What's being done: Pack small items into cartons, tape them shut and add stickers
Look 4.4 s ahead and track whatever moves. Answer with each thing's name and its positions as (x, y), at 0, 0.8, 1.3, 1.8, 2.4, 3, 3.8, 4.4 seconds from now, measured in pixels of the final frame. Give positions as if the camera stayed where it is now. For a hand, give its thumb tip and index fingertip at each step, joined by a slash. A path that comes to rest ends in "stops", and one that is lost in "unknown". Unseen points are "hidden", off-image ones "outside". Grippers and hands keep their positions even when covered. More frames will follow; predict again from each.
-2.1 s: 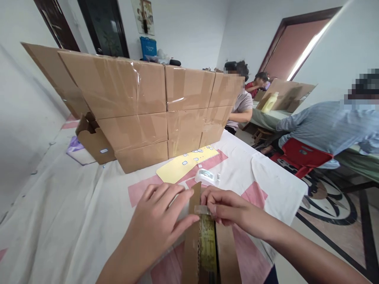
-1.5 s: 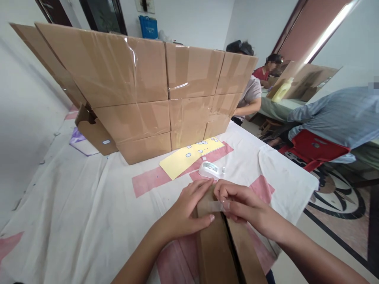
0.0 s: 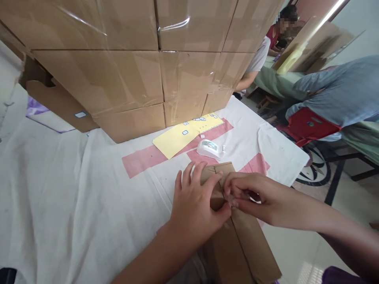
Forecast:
strip of clear tape: (229, 201) (235, 221) (234, 211) (235, 207) (235, 212) (236, 213) (239, 209) (233, 208)
left hand: (225, 202)/(221, 176) (234, 213)/(225, 186) (238, 214)/(227, 189) (217, 206)/(228, 209) (222, 212)/(225, 219) (224, 215)/(229, 218) (222, 215)/(225, 220) (215, 221)/(222, 226)
right hand: (231, 203)/(237, 207) (239, 230)/(248, 235) (238, 219)/(243, 214) (242, 218)/(247, 211) (236, 206)/(251, 216) (243, 203)/(254, 216) (238, 201)/(266, 205) (233, 202)/(251, 205)

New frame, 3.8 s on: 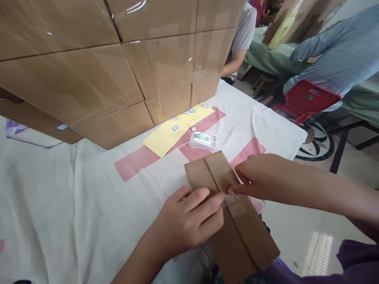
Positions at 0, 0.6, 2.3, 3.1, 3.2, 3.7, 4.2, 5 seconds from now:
brown carton with yellow-green contents: (232, 219) (230, 216) (194, 226) (204, 245) (205, 248) (211, 251) (197, 252) (196, 253)
strip of clear tape: (229, 198) (223, 198) (192, 240) (195, 240) (196, 242) (203, 241) (184, 251) (186, 245)
white tape dispenser: (203, 141) (203, 141) (202, 140) (224, 128) stops
left hand: (212, 206)/(214, 211) (204, 214)/(212, 217) (177, 232)/(154, 204) (180, 255)/(185, 241) (180, 255)/(186, 256) (195, 239)/(189, 262) (178, 249)/(167, 278) (175, 248)/(144, 266)
right hand: (229, 190)/(256, 190) (224, 192)/(243, 192) (204, 145)/(202, 135) (210, 145)/(207, 130) (209, 149)/(205, 134) (210, 164)/(201, 150) (208, 167)/(198, 158) (207, 164)/(197, 157)

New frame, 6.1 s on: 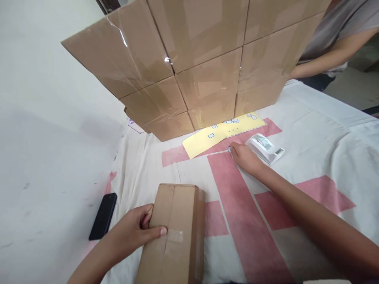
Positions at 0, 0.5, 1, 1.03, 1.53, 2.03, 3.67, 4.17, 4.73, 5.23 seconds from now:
brown carton with yellow-green contents: (173, 235) (182, 235) (179, 222) (179, 222) (182, 220) (183, 222) hidden (313, 86) stops
brown carton with notched flaps: hidden hidden hidden hidden hidden hidden hidden (138, 119) (139, 112) (88, 104)
purple tissue pack: (135, 126) (135, 126) (135, 126) (135, 126) (135, 126) (135, 126) (135, 126) (135, 126) (133, 120) (85, 126)
small blue-edged white sticker: (230, 149) (216, 161) (206, 192) (205, 195) (198, 206) (197, 207) hidden (320, 99) stops
left hand: (163, 228)/(142, 222) (187, 231)/(175, 186) (165, 256)/(191, 212) (165, 256)/(192, 213) stops
right hand: (232, 148)/(232, 154) (217, 161)/(219, 166) (208, 194)/(207, 197) (208, 196)/(206, 199) (204, 208)/(204, 210) (203, 211)/(194, 193) unknown

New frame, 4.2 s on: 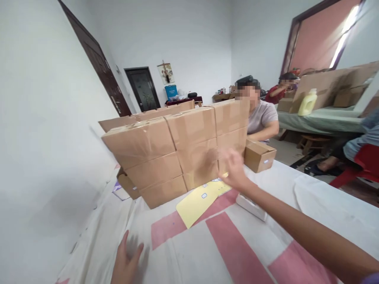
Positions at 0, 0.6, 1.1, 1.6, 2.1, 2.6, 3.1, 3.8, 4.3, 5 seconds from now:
brown carton with notched flaps: (128, 185) (129, 178) (87, 178) outside outside outside outside outside outside outside
purple tissue pack: (120, 192) (117, 187) (64, 203) hidden outside outside (165, 270) (188, 273) outside outside
left hand: (137, 241)/(126, 232) (120, 189)/(118, 188) (57, 204)/(62, 202) unknown
right hand: (217, 170)/(221, 152) (113, 184)/(119, 175) (88, 195)/(94, 195) (188, 268)/(192, 276) outside outside outside outside outside outside

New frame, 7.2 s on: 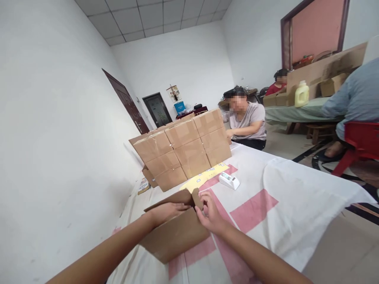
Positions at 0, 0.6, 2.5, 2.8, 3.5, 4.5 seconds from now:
left hand: (185, 215)/(187, 211) (165, 240)/(171, 237) (170, 235)/(168, 219) stops
right hand: (198, 208)/(200, 204) (187, 226)/(183, 216) unknown

